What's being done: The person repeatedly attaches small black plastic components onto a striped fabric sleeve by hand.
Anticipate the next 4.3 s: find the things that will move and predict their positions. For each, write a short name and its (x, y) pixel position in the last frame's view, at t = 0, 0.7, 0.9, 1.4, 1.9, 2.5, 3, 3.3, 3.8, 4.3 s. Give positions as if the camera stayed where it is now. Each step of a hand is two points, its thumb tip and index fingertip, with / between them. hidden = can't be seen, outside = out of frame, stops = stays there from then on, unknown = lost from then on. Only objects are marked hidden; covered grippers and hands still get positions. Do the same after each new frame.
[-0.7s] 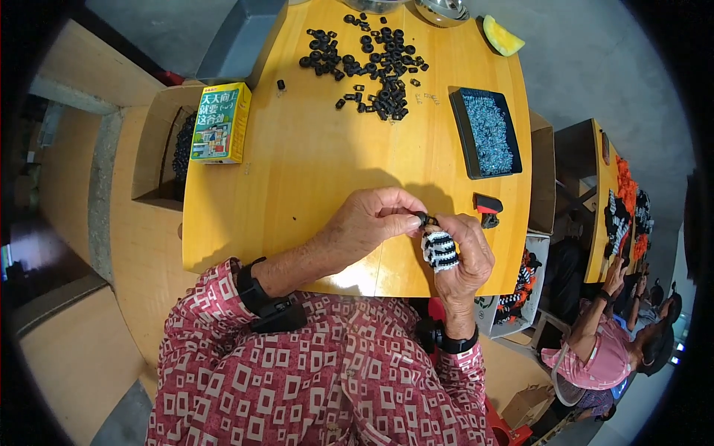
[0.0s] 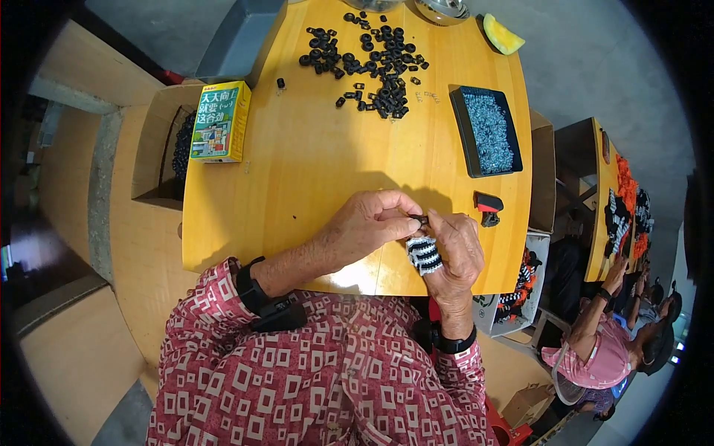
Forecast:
black and white striped knit sleeve: (424, 253) (413, 249) (414, 246) (418, 243) (414, 244) (412, 243) (410, 243) (407, 238) (415, 232) (413, 229)
right hand: (415, 235)/(431, 211) (413, 230)/(431, 203) (416, 227)/(433, 201) (420, 230)/(434, 204) (416, 228)/(431, 205) (417, 231)/(431, 213) (415, 224)/(430, 211) (407, 219)/(421, 206) (427, 221)/(435, 202) (418, 216)/(430, 197)

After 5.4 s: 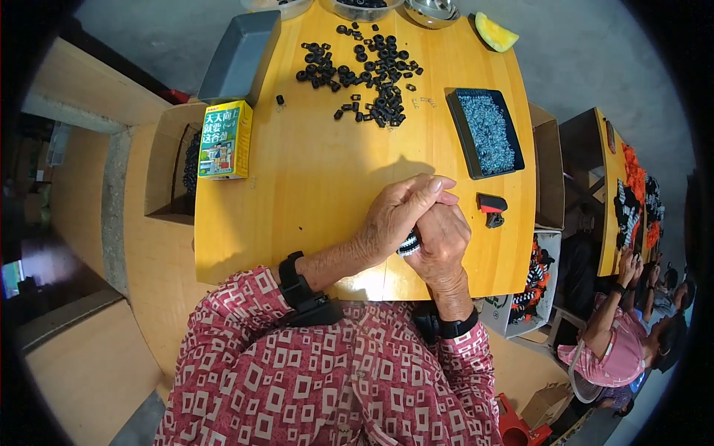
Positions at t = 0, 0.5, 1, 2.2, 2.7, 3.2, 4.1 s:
black and white striped knit sleeve: (408, 242) (432, 233) (431, 233) (425, 234) (421, 233) (422, 234) (418, 241)
left hand: (435, 178)/(449, 186) (429, 205)/(429, 209) (430, 213)/(432, 211) (427, 212)/(426, 212) (425, 213)/(423, 213) (426, 216)/(423, 216) (414, 211)/(419, 206)
right hand: (402, 223)/(413, 211) (431, 213)/(451, 215) (434, 221)/(450, 211) (428, 222)/(446, 224) (425, 220)/(443, 225) (425, 216)/(444, 225) (411, 221)/(437, 234)

